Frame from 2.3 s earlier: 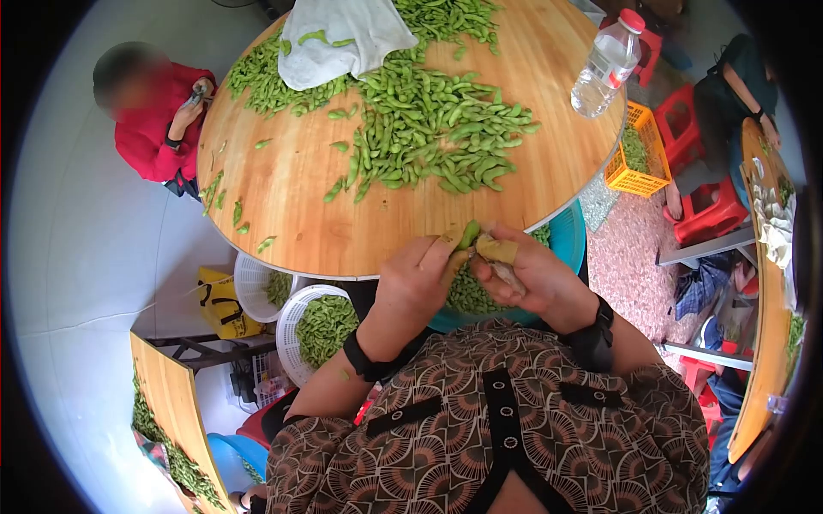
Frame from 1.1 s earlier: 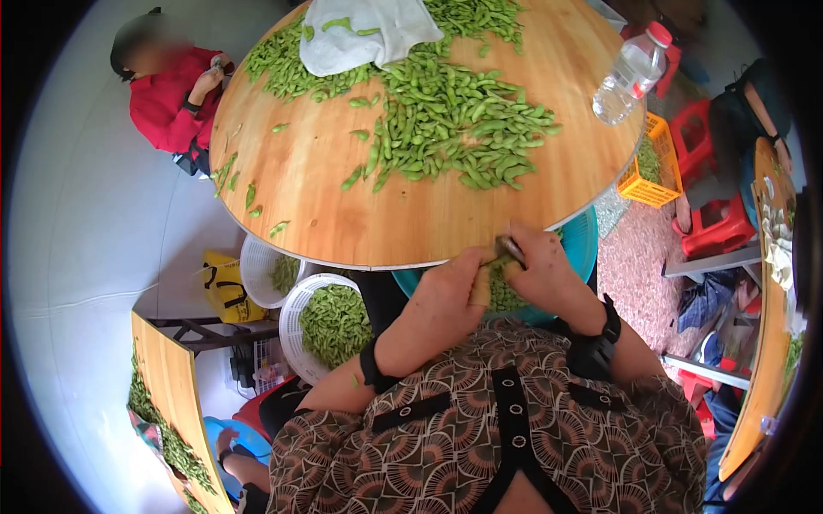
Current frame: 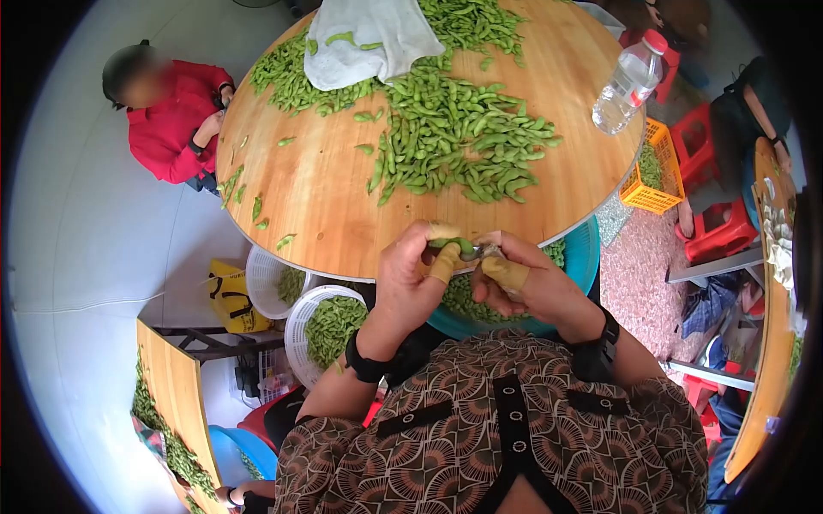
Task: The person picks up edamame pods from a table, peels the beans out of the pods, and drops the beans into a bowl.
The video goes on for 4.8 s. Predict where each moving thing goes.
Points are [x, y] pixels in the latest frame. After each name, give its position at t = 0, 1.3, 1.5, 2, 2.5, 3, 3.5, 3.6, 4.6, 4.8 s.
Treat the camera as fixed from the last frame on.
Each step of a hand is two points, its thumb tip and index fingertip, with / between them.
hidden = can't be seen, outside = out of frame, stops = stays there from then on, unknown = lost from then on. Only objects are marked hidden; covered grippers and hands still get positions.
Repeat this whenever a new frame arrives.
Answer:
small metal peeling blade: [487, 252] [511, 279] [500, 254] [520, 254] [522, 253] [504, 263] [508, 266] [508, 258] [532, 280] [528, 278]
green edamame pod: [453, 244] [481, 248] [481, 248] [499, 255] [503, 263] [469, 283] hidden hidden hidden hidden
green edamame pod: [375, 175] [375, 175] [375, 175] [375, 175] [375, 175] [375, 175] [376, 168] [369, 164] [499, 248] [494, 244]
left hand: [453, 249]/[451, 231] [472, 260]/[469, 243] [472, 257]/[473, 250] [483, 268]/[490, 255] [487, 277]/[488, 251] [465, 298]/[463, 269] [374, 177]/[365, 166] [375, 176]/[365, 169] [481, 266]/[493, 235] [477, 258]/[481, 237]
right hand: [486, 261]/[470, 258] [495, 253]/[485, 254] [492, 256]/[484, 258] [503, 269]/[504, 265] [502, 279]/[504, 270] [493, 284]/[488, 280] [504, 280]/[496, 278] [504, 269]/[494, 270] [515, 253]/[494, 253] [512, 250]/[492, 251]

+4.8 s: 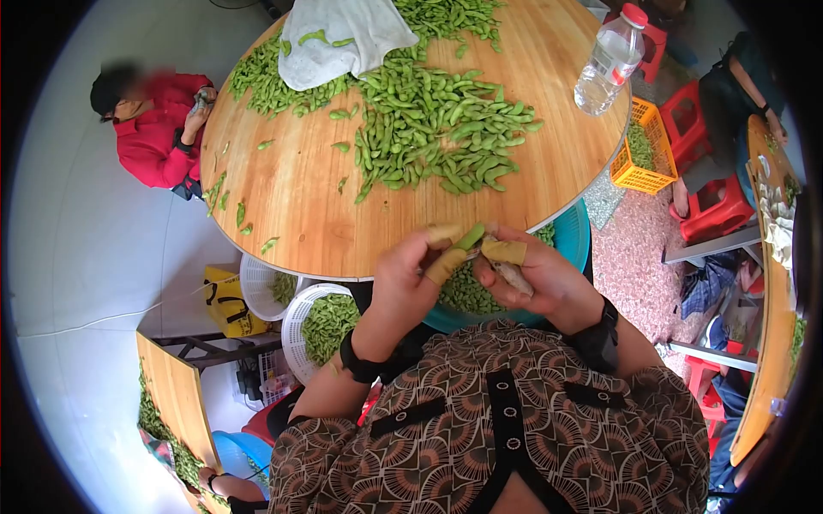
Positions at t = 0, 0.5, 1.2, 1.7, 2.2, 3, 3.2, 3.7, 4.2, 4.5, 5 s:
small metal peeling blade: [508, 271] [509, 230] [505, 235] [504, 245] [493, 267] [465, 242] [467, 250] [473, 256] [477, 250] stops
green edamame pod: [469, 238] [463, 241] [478, 262] [463, 260] [408, 302] hidden hidden hidden hidden hidden hidden
green edamame pod: [341, 146] [341, 146] [341, 146] [341, 146] [341, 146] [437, 235] [446, 246] [453, 255] [463, 254] stops
left hand: [454, 252]/[457, 230] [448, 246]/[451, 237] [465, 274]/[473, 263] [458, 267]/[455, 259] [404, 307]/[401, 297] [418, 239]/[419, 231] [426, 253]/[425, 249] [439, 262]/[434, 256] [450, 263]/[448, 256] [454, 276]/[456, 265] [443, 273]/[443, 261]
right hand: [489, 242]/[469, 244] [484, 249]/[484, 236] [495, 256]/[486, 250] [484, 266]/[483, 260] [480, 292]/[479, 287] [463, 253]/[447, 241] [469, 268]/[453, 248] [478, 274]/[462, 250] [483, 260]/[469, 242] [486, 261]/[476, 272] [467, 265]/[465, 259]

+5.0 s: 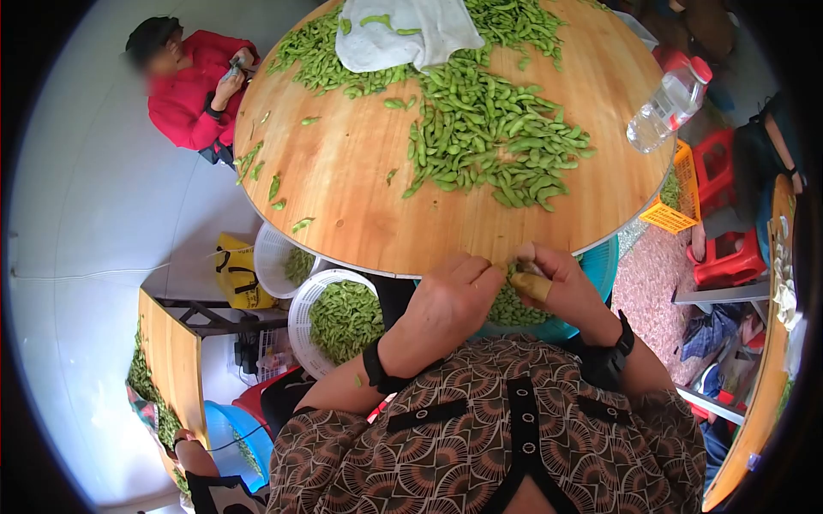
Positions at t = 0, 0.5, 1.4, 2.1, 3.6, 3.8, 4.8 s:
small metal peeling blade: [526, 267] [537, 283] [519, 244] [523, 266] [544, 260] [559, 253] [542, 257]
green edamame pod: [411, 189] [411, 189] [494, 236] [502, 264] [525, 274] [510, 258] [522, 269]
left hand: [490, 284]/[494, 273] [403, 217]/[396, 220] [482, 246]/[498, 223] [486, 263]/[499, 250] [527, 281]/[528, 277] [506, 263]/[511, 260] [511, 287]/[520, 271]
right hand: [514, 279]/[512, 273] [532, 301]/[528, 296] [513, 256]/[499, 238] [516, 277]/[502, 257] [536, 271]/[531, 259] [540, 273]/[534, 263] [520, 278]/[521, 270]

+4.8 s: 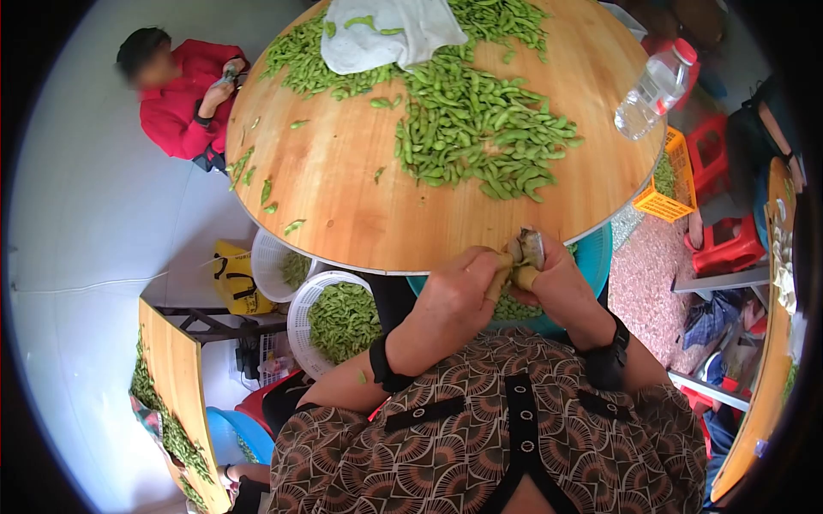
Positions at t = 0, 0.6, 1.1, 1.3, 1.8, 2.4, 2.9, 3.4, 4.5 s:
small metal peeling blade: [530, 248] [519, 273] [507, 237] [515, 241] [520, 245] [531, 279] [532, 255] [529, 272] [517, 244]
green edamame pod: hidden [398, 155] [486, 230] [482, 232] [501, 233] [503, 246] [503, 256] [473, 286] hidden
green edamame pod: hidden hidden [389, 144] [389, 144] [389, 144] [389, 144] [389, 144] [389, 144] [500, 234]
left hand: [499, 278]/[507, 262] [383, 149]/[394, 146] [471, 235]/[492, 213] [469, 244]/[480, 223] [491, 236]/[502, 221] [495, 254]/[497, 239] [488, 252]/[492, 242] [462, 286]/[469, 273] [483, 249]/[499, 220]
right hand: [508, 269]/[510, 261] [515, 290]/[502, 280] [503, 250]/[482, 238] [510, 251]/[491, 239] [516, 253]/[500, 244] [516, 254]/[497, 250] [513, 270]/[516, 256] [532, 281]/[529, 264] [513, 256]/[498, 244]

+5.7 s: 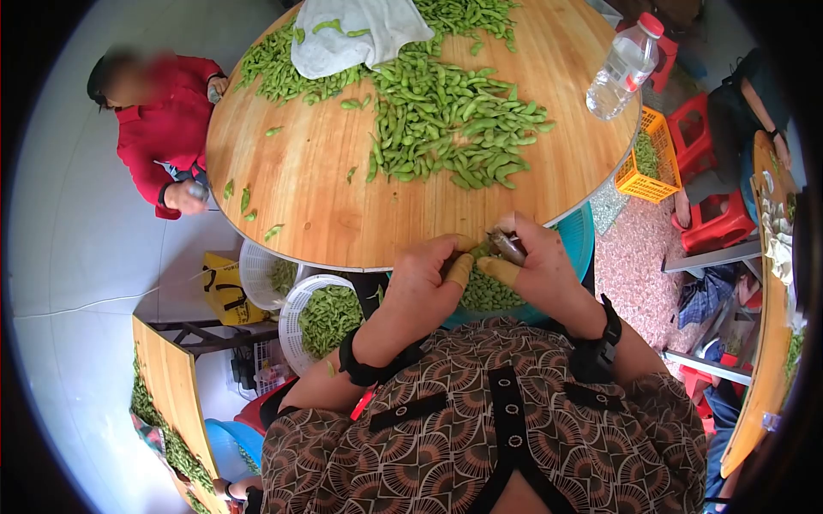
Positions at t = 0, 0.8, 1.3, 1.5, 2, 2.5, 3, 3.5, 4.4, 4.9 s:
small metal peeling blade: [505, 245] [496, 262] [477, 224] [485, 223] [497, 241] [498, 236] [519, 229] [517, 230] [495, 222] [487, 225]
green edamame pod: [372, 167] [371, 171] [459, 210] [467, 209] [479, 232] [480, 227] [495, 234] [492, 234] [462, 239] [461, 252]
left hand: [465, 260]/[474, 249] [365, 169]/[360, 166] [446, 228]/[448, 209] [457, 228]/[457, 199] [456, 239]/[466, 223] [472, 236]/[472, 231] [476, 244]/[477, 232] [474, 234]/[478, 227] [459, 251]/[461, 233] [457, 267]/[457, 259]
right hand: [485, 263]/[493, 239] [496, 280]/[488, 271] [472, 239]/[460, 227] [480, 236]/[466, 215] [494, 247]/[477, 239] [490, 244]/[479, 239] [497, 243]/[504, 219] [496, 248]/[495, 237] [472, 243]/[475, 226] [471, 248]/[466, 246]

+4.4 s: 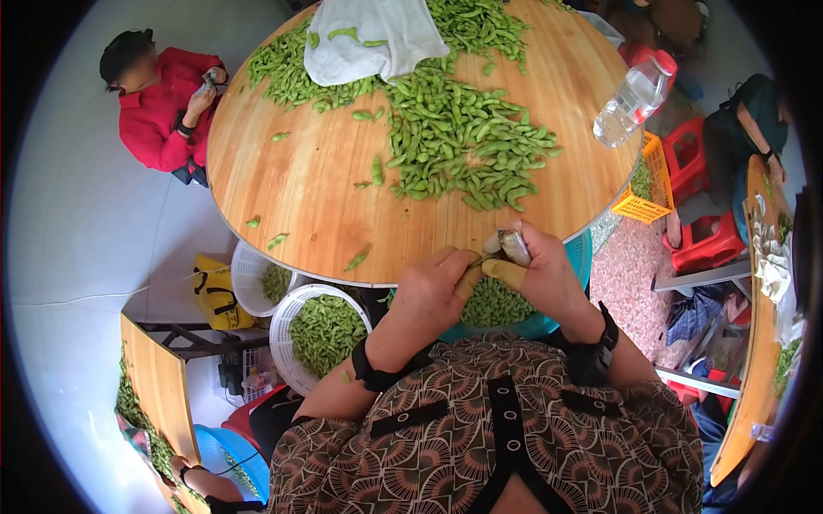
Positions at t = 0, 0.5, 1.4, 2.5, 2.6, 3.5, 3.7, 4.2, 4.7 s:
small metal peeling blade: [511, 245] [503, 248] [505, 273] [490, 274] [491, 273] [503, 249] [522, 283] [504, 258] [514, 250]
green edamame pod: [377, 170] [377, 170] [377, 170] [333, 241] [308, 231] [481, 240] [495, 257] [484, 247] [496, 262]
left hand: [475, 272]/[478, 254] [472, 287]/[471, 280] [354, 255]/[357, 241] [317, 250]/[316, 243] [305, 241]/[304, 234] [473, 259]/[481, 227] [477, 276]/[488, 243] [470, 254]/[472, 243] [476, 274]/[483, 255]
right hand: [487, 265]/[491, 248] [487, 270]/[481, 267] [496, 294]/[498, 286] [486, 283]/[475, 286] [489, 280]/[476, 285] [499, 258]/[484, 249] [508, 269]/[493, 265] [495, 262]/[485, 261] [496, 270]/[498, 251]

